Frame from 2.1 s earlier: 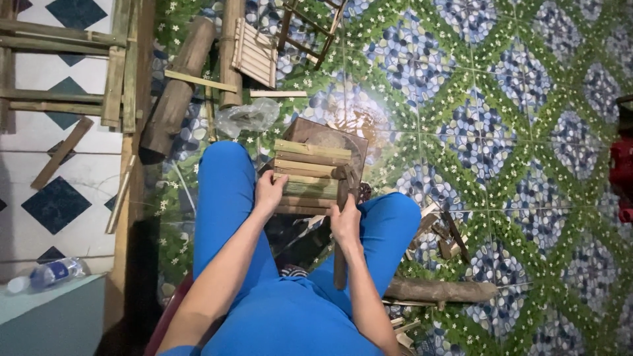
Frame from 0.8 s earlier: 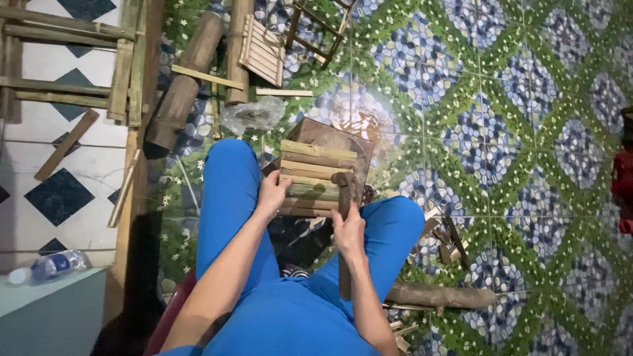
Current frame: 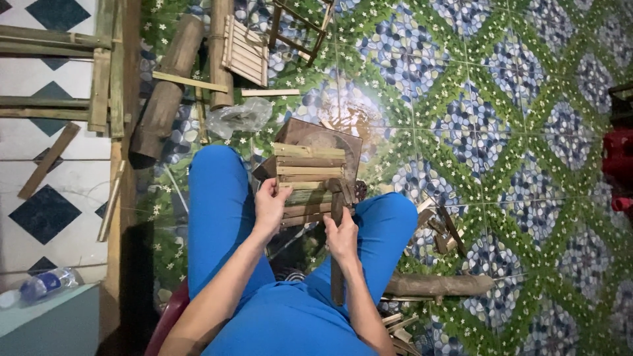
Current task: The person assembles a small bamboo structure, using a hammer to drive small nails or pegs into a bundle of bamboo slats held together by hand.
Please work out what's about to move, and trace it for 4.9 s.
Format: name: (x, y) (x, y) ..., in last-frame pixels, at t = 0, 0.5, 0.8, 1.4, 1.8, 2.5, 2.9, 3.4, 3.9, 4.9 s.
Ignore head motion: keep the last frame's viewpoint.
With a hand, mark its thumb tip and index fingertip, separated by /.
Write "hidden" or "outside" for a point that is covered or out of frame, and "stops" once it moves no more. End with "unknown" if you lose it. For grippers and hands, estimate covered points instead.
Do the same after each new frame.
bamboo slat panel: (309, 182) (322, 177) (322, 175) (335, 167) (336, 163) (340, 165) stops
claw hammer with wooden handle: (337, 229) (358, 231) (368, 234) (361, 230) (339, 214) (333, 216) (334, 213) (335, 205) (335, 191) (332, 181)
left hand: (291, 189)/(285, 182) (316, 182)/(303, 173) (314, 174)/(301, 166) (315, 170)/(308, 162) (307, 172)/(305, 165) (303, 186)/(303, 176) (309, 186)/(304, 176) (305, 186)/(305, 167) stops
right hand: (330, 215)/(330, 214) (351, 214)/(352, 218) (363, 216)/(363, 220) (355, 214)/(357, 215) (330, 198)/(333, 198) (324, 200)/(327, 198) (326, 198)/(330, 196) (327, 188)/(332, 185) (327, 177)/(334, 172) (324, 167)/(329, 166)

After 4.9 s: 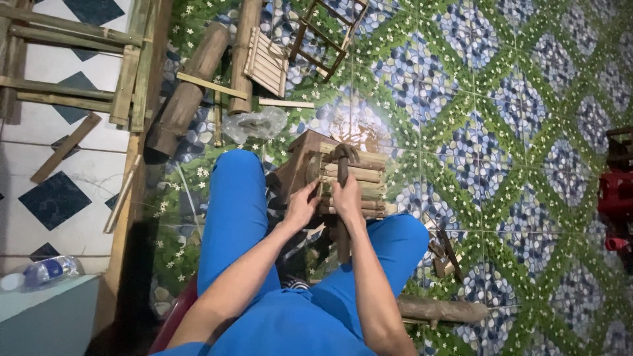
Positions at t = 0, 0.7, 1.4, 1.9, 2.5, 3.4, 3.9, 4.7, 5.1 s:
bamboo slat panel: (354, 180) (351, 177) (354, 178) (349, 181) (347, 180) (334, 197) (333, 195) (334, 197) (333, 203)
claw hammer with wooden handle: (343, 194) (349, 218) (342, 224) (383, 221) (377, 212) (363, 237) (347, 203) (341, 205) (337, 212)
left hand: (321, 196)/(320, 178) (319, 196)/(320, 178) (320, 196)/(320, 178) (322, 196)/(316, 181) (324, 196)/(312, 179) (313, 176)/(302, 181) (314, 177)/(306, 184) (313, 180)/(306, 187) (313, 189)/(304, 190)
right hand: (336, 180)/(341, 179) (341, 205)/(342, 206) (339, 208)/(340, 207) (383, 207)/(388, 205) (378, 200)/(379, 198) (368, 218)/(373, 216) (340, 190)/(344, 191) (334, 192)/(338, 189) (330, 197)/(334, 192)

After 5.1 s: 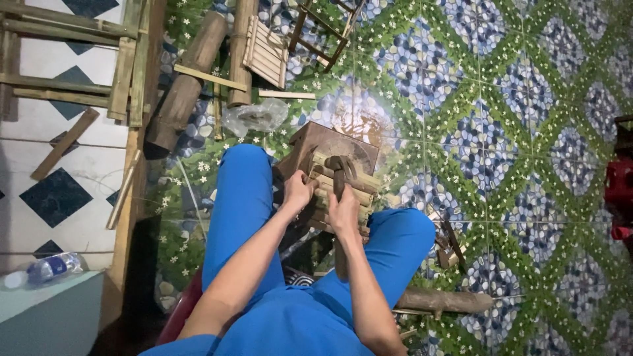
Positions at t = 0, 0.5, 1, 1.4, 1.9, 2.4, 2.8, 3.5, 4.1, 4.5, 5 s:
bamboo slat panel: (336, 196) (343, 196) (339, 192) (334, 170) (329, 154) (336, 165) (333, 165) (331, 168) stops
claw hammer with wooden handle: (340, 206) (335, 205) (382, 212) (378, 173) (375, 157) (377, 177) (380, 179) stops
left hand: (316, 182)/(307, 184) (316, 181)/(308, 179) (326, 171)/(312, 167) (318, 146)/(311, 149) (301, 133)/(291, 138) (315, 126)/(300, 132) (311, 129)/(306, 134) (312, 131)/(308, 138) stops
right hand: (334, 190)/(338, 185) (325, 190)/(331, 190) (383, 195)/(384, 196) (378, 157)/(381, 156) (371, 143)/(371, 140) (374, 157)/(375, 158) (376, 158)/(376, 159) (375, 167)/(375, 169) (376, 162)/(377, 163) stops

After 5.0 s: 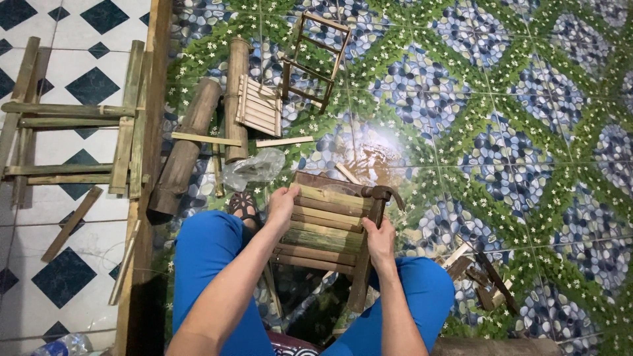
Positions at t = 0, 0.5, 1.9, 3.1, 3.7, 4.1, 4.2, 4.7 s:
claw hammer with wooden handle: (370, 239) (371, 240) (378, 242) (375, 244) (376, 254) (370, 254) (369, 254) (376, 259)
left hand: (297, 189)/(296, 196) (299, 188)/(296, 194) (306, 195)/(291, 193) (301, 194)/(283, 193) (301, 194)/(286, 194) (302, 193)/(285, 193) (302, 194)/(285, 193) (303, 195)/(279, 192)
right hand: (363, 218)/(365, 218) (365, 218)/(367, 218) (370, 223)/(369, 221) (372, 224)/(371, 223) (374, 236)/(373, 234) (360, 236)/(363, 232) (362, 237)/(366, 230) (368, 240)/(368, 238)

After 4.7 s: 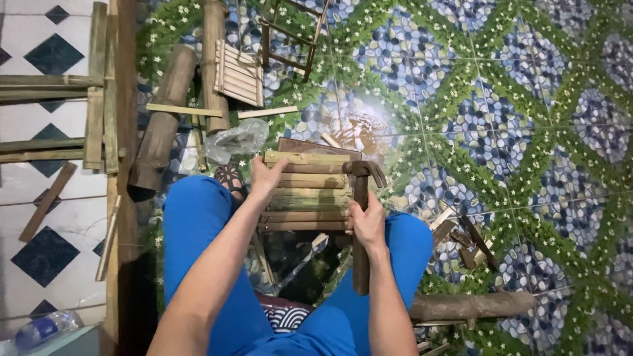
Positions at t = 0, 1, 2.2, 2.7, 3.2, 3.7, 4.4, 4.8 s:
claw hammer with wooden handle: (361, 218) (349, 231) (332, 226) (346, 231) (351, 236) (346, 232) (338, 241) (343, 245)
left hand: (286, 160)/(262, 159) (291, 180)/(277, 175) (289, 183)/(272, 177) (290, 183)/(273, 178) (291, 183)/(275, 178) (290, 184)/(274, 178) (293, 194)/(273, 180) (290, 200)/(269, 184)
right hand: (352, 200)/(352, 198) (343, 215)/(341, 218) (320, 212)/(326, 205) (341, 215)/(342, 213) (345, 220)/(346, 223) (340, 216)/(341, 218) (327, 223)/(329, 226) (333, 227)/(334, 230)

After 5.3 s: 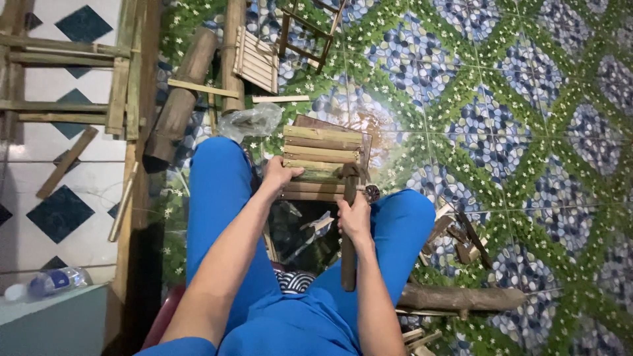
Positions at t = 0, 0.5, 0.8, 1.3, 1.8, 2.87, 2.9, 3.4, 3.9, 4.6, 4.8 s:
claw hammer with wooden handle: (349, 218) (345, 220) (337, 218) (327, 213) (341, 223) (335, 230) (337, 229) (347, 225) stops
left hand: (304, 171)/(289, 163) (302, 173)/(292, 169) (304, 172)/(298, 168) (295, 177)/(300, 173) (297, 176)/(296, 176) (298, 174)/(295, 177) (303, 176)/(296, 177) (304, 185)/(293, 176) (307, 184)/(288, 176) (308, 183)/(298, 182) (309, 184)/(297, 181)
right hand: (342, 199)/(342, 202) (335, 202)/(336, 206) (328, 200)/(330, 203) (317, 195)/(322, 194) (334, 204)/(334, 208) (325, 210)/(327, 215) (328, 210)/(329, 214) (341, 209)/(341, 212) stops

